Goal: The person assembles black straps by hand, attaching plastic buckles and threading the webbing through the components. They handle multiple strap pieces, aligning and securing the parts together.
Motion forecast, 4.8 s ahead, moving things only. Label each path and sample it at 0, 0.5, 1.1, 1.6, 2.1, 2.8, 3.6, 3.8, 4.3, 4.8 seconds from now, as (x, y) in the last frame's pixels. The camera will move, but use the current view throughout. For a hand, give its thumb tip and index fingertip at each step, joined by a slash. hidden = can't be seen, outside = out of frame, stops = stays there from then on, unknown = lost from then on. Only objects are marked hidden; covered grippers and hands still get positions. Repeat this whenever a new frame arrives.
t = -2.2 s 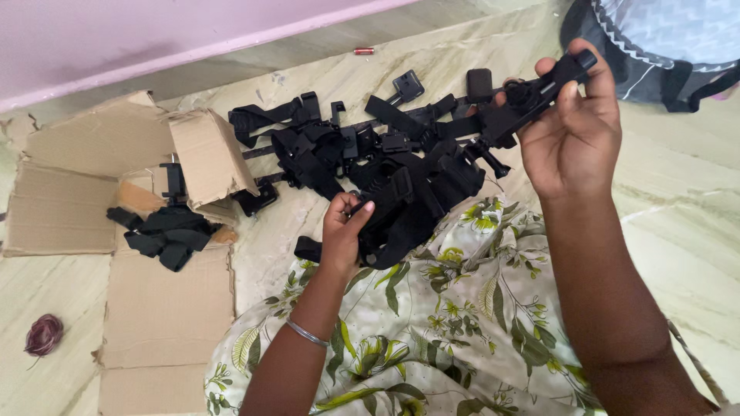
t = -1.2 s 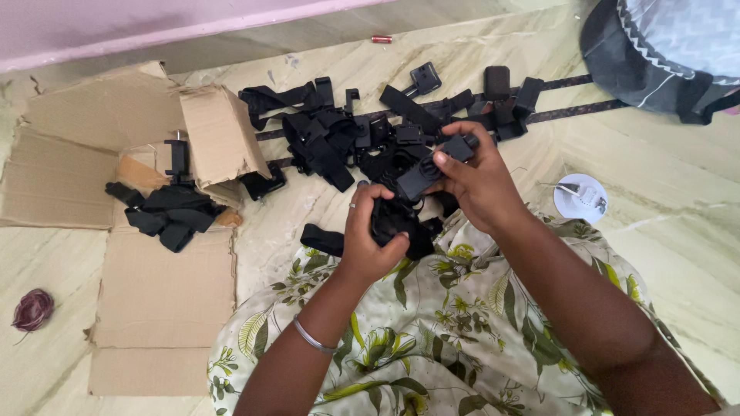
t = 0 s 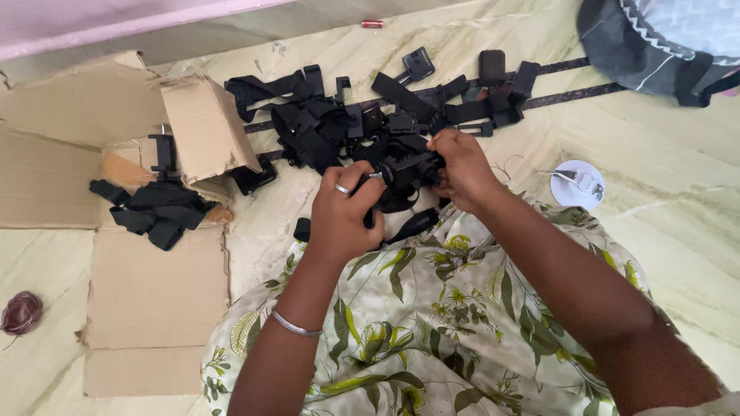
black head strap with mount base: (376, 199) (377, 193) (374, 203) (384, 206) (379, 207) (380, 225) (369, 216) (363, 215) (343, 203) (337, 212)
black plastic phone clamp: (422, 168) (423, 196) (417, 205) (425, 220) (408, 193) (412, 159) (409, 165) (411, 171) (380, 162) (394, 159)
left hand: (374, 210)/(381, 188) (388, 216)/(394, 216) (374, 220)/(387, 221) (385, 233)/(396, 233) (372, 227)/(375, 194) (377, 219)/(369, 181) (368, 222)/(363, 185) (369, 224)/(363, 183) (344, 213)/(332, 177) (340, 217)/(330, 177)
right hand: (435, 141)/(434, 146) (414, 175)/(424, 198) (406, 190)/(398, 200) (416, 215)/(417, 233) (395, 183)/(406, 194) (425, 154)/(424, 140) (444, 148)/(433, 146) (430, 149)/(426, 155) (414, 193)/(404, 149) (412, 222)/(395, 184)

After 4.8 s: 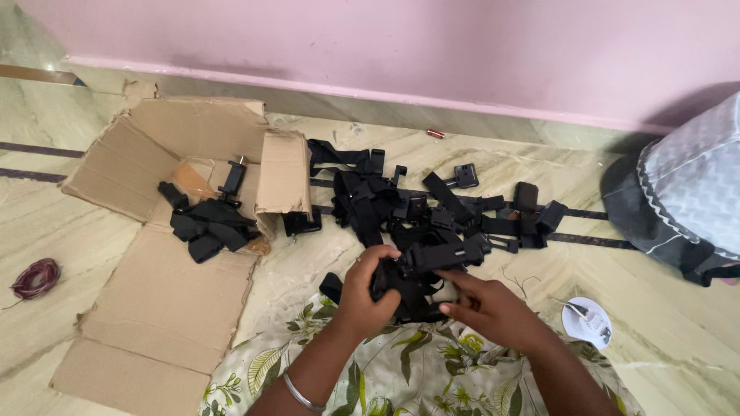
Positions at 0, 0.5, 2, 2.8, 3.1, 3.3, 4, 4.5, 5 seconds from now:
black head strap with mount base: (391, 285) (399, 302) (412, 300) (427, 313) (433, 328) (448, 331) (421, 393) (420, 333) (392, 321)
black plastic phone clamp: (449, 254) (467, 299) (445, 276) hidden hidden hidden hidden hidden hidden
left hand: (391, 290)/(394, 254) (392, 303)/(410, 275) (404, 301)/(417, 269) (434, 327)/(432, 282) (440, 346)/(432, 304) (460, 345)/(446, 305) (445, 413)/(425, 363) (417, 354)/(420, 317) (399, 328)/(392, 295)
right hand: (449, 313)/(440, 274) (480, 328)/(455, 280) (454, 294)/(454, 267) (441, 264)/(442, 299) (432, 284)/(432, 303) (446, 276)/(448, 298) (429, 348)/(441, 349) (424, 290)/(421, 314) (405, 276)/(405, 294)

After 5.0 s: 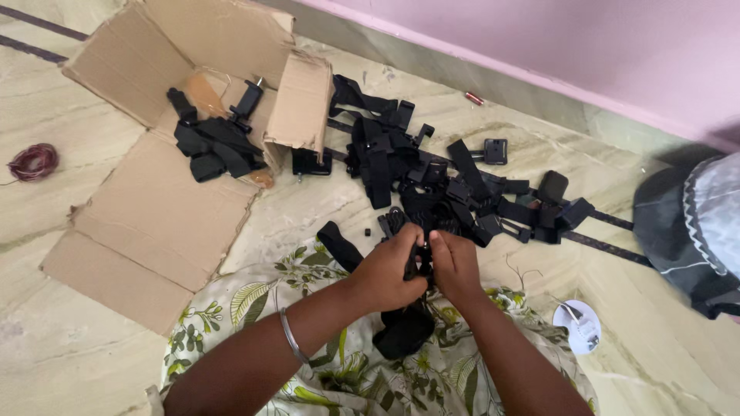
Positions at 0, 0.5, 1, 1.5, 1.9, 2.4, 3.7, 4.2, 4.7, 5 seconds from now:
black head strap with mount base: (414, 272) (378, 218) (388, 222) (389, 228) (392, 233) (391, 233) (410, 254) stops
black plastic phone clamp: hidden hidden hidden hidden hidden hidden (472, 216) (461, 222) stops
left hand: (421, 278)/(418, 247) (390, 220)/(365, 191) (404, 230)/(381, 201) (407, 236)/(384, 208) (411, 245)/(389, 215) (410, 246)/(387, 215) (426, 272)/(421, 221) stops
right hand: (434, 231)/(428, 249) (405, 260)/(398, 240) (418, 284)/(405, 274) (419, 267)/(405, 254) (413, 260)/(409, 251) (413, 262)/(421, 243) (497, 192)/(482, 197) (486, 193)/(475, 203) stops

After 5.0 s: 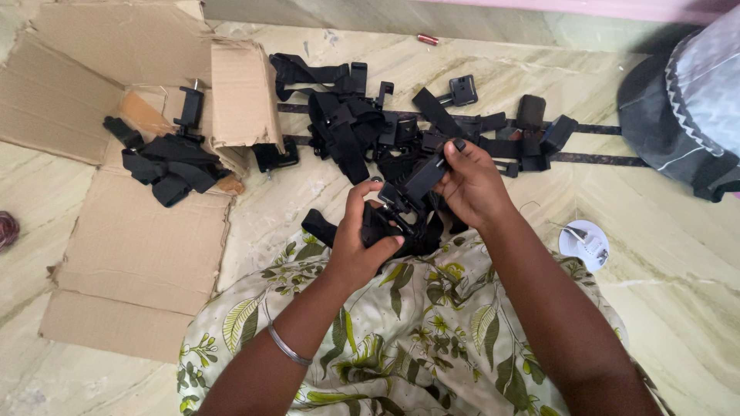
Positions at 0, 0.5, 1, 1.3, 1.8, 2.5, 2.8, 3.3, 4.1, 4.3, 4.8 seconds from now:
left hand: (399, 240)/(381, 186) (389, 239)/(371, 185) (393, 243)/(380, 186) (393, 241)/(375, 183) (386, 238)/(381, 182) (388, 246)/(393, 194) (381, 238)/(380, 186) (381, 239)/(388, 201) stops
right hand: (452, 143)/(444, 152) (447, 152)/(442, 157) (445, 151)/(440, 161) (447, 154)/(445, 160) (484, 129)/(454, 161) (453, 157)/(445, 170) (449, 173)/(443, 172) (445, 175)/(447, 153) (441, 187)/(434, 169) (446, 164)/(437, 168) (445, 178)/(461, 136)

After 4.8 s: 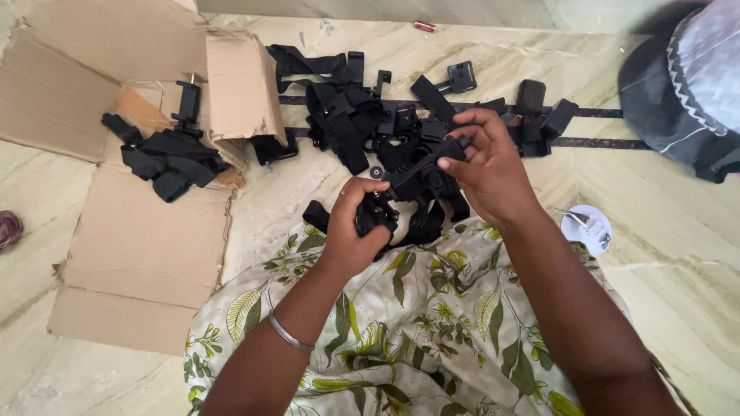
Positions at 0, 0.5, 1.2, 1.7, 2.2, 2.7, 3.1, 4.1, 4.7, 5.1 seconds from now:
black head strap with mount base: (373, 215) (371, 214) (372, 218) (370, 221) (368, 219) (369, 224) (371, 223) (367, 225) (372, 231) (366, 227)
black plastic phone clamp: (428, 165) (431, 171) (428, 171) (430, 172) (425, 169) (424, 179) (424, 181) (422, 178) (427, 172) (424, 168)
right hand: (444, 167)/(460, 124) (451, 180)/(447, 156) (443, 168)/(442, 146) (447, 168)/(444, 145) (448, 169)/(441, 148) (448, 157)/(442, 165) (443, 153)/(444, 167) (452, 155)/(461, 184) (449, 154)/(448, 149) (451, 166)/(444, 146)

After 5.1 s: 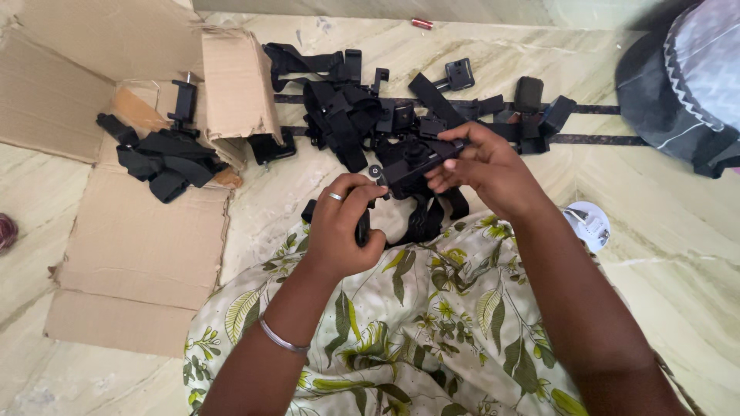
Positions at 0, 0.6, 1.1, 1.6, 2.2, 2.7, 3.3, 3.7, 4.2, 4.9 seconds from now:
black head strap with mount base: (363, 225) (369, 222) (368, 223) (370, 220) (369, 222) (364, 205) (397, 215) (375, 215) (377, 220) (379, 221)
black plastic phone clamp: (421, 164) (425, 177) (427, 171) (432, 167) (428, 170) (424, 166) (442, 163) (454, 188) (442, 197) (441, 199)
left hand: (368, 228)/(380, 191) (372, 233)/(386, 195) (374, 229)/(388, 191) (375, 229)/(387, 191) (375, 226)/(386, 187) (370, 217)/(376, 177) (402, 224)/(415, 197) (383, 230)/(383, 187) stops
right hand: (449, 162)/(442, 142) (444, 152)/(443, 165) (443, 161)/(438, 148) (448, 154)/(443, 144) (446, 160)/(439, 147) (444, 175)/(439, 147) (467, 155)/(465, 178) (481, 162)/(476, 190) (470, 169)/(465, 194) (467, 175)/(462, 191)

